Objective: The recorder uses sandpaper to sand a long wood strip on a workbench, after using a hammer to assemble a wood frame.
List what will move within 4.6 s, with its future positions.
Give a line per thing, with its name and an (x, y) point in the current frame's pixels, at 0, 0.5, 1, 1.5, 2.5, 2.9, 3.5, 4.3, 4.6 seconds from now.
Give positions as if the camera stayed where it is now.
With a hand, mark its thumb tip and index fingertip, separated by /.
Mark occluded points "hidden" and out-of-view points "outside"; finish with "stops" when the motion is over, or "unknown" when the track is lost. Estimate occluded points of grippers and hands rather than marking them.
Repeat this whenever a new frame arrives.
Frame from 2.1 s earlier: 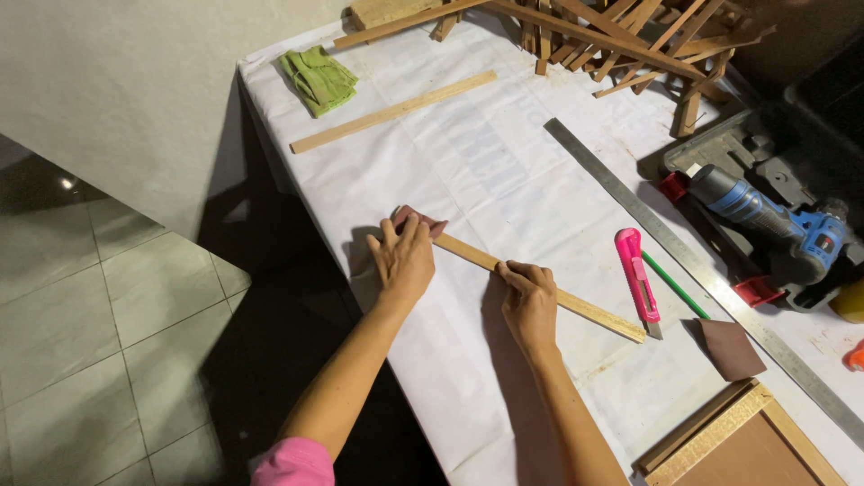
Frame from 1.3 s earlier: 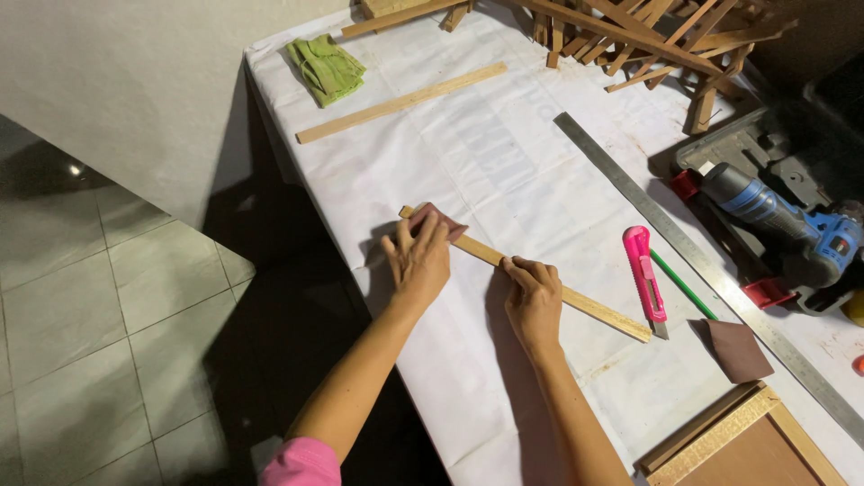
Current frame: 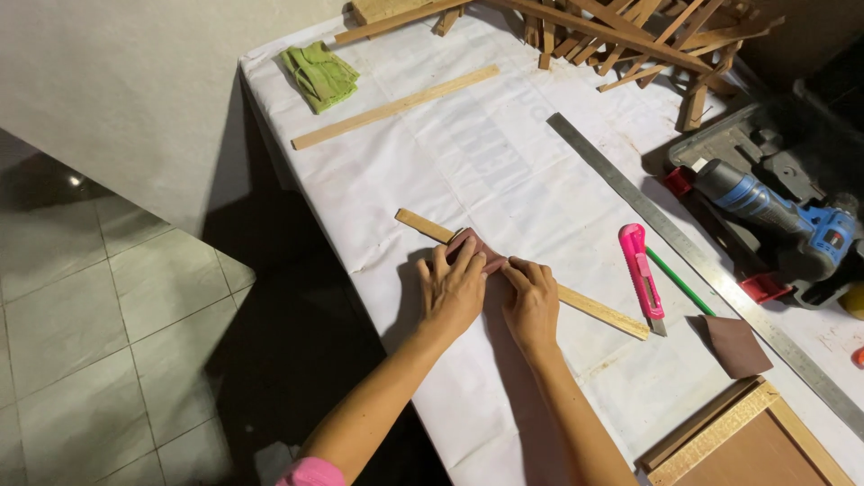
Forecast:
folded brown sandpaper: (475, 251) (424, 223) (431, 227) (480, 238) (535, 280) (564, 291) (575, 295) (568, 291) (556, 285)
long light wood strip: (522, 274) (525, 277) (523, 280) (513, 273) (493, 261) (490, 263) (486, 262) (487, 254) (486, 252)
left hand: (481, 274)/(480, 261) (436, 246)/(435, 236) (437, 249)/(437, 235) (480, 245)/(486, 249) (491, 263)/(489, 262) (489, 267)/(494, 261) (485, 265)/(490, 260) (485, 258)/(495, 251) (485, 255)/(495, 250)
right hand: (518, 285)/(505, 262) (516, 280)/(504, 261) (516, 283)/(503, 263) (504, 297)/(518, 257) (536, 311)/(538, 272) (557, 316)/(563, 279) (573, 322)/(576, 283) (561, 317)/(567, 279) (541, 313)/(552, 271)

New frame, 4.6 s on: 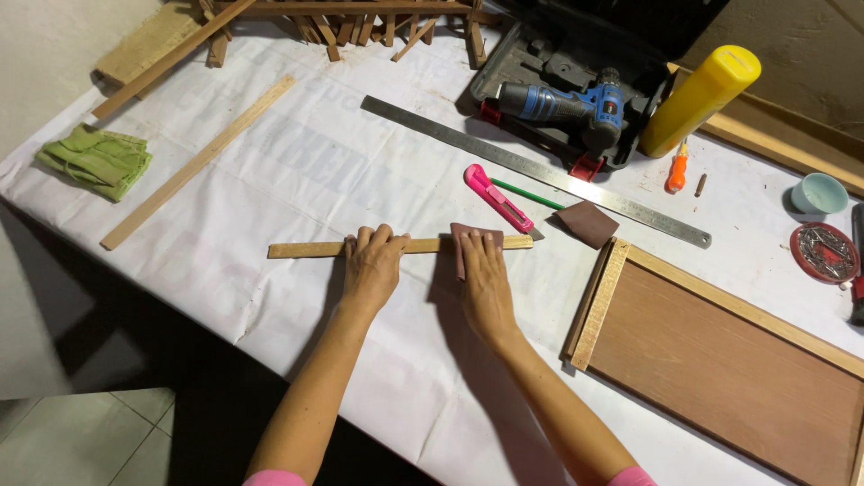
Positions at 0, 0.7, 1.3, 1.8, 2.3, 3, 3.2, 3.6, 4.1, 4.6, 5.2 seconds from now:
folded brown sandpaper: (475, 244) (503, 241) (478, 239) (440, 246) (512, 234) (503, 237) (518, 234) (450, 244) (510, 243) (479, 244) (452, 250)
right hand: (475, 274)/(466, 234) (503, 263)/(496, 230) (478, 260)/(470, 228) (438, 274)/(433, 237) (510, 256)/(504, 222) (507, 266)/(496, 225) (522, 260)/(510, 221) (448, 272)/(441, 233) (512, 274)/(501, 228) (479, 271)/(471, 230) (450, 276)/(441, 237)

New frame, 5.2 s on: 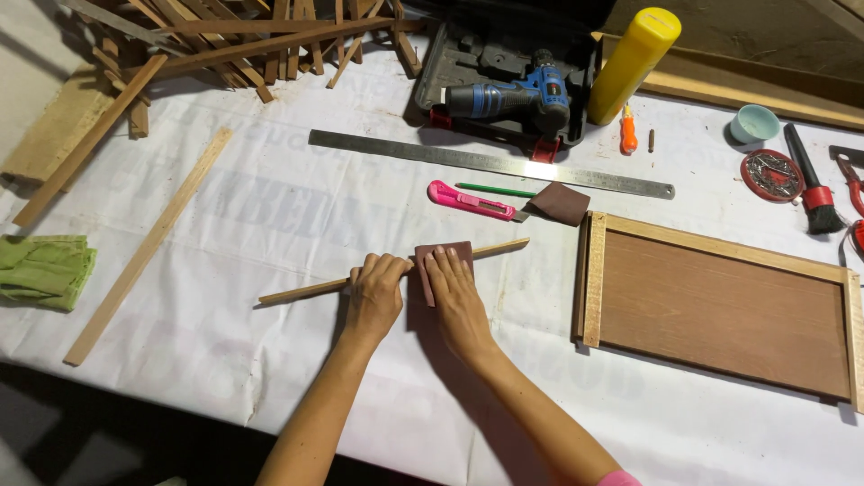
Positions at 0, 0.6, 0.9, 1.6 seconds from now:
folded brown sandpaper: (443, 265) (509, 248) (450, 264) (472, 261)
right hand: (445, 290)/(430, 253) (516, 276)/(500, 233) (453, 288)/(438, 250) (486, 294)/(462, 250)

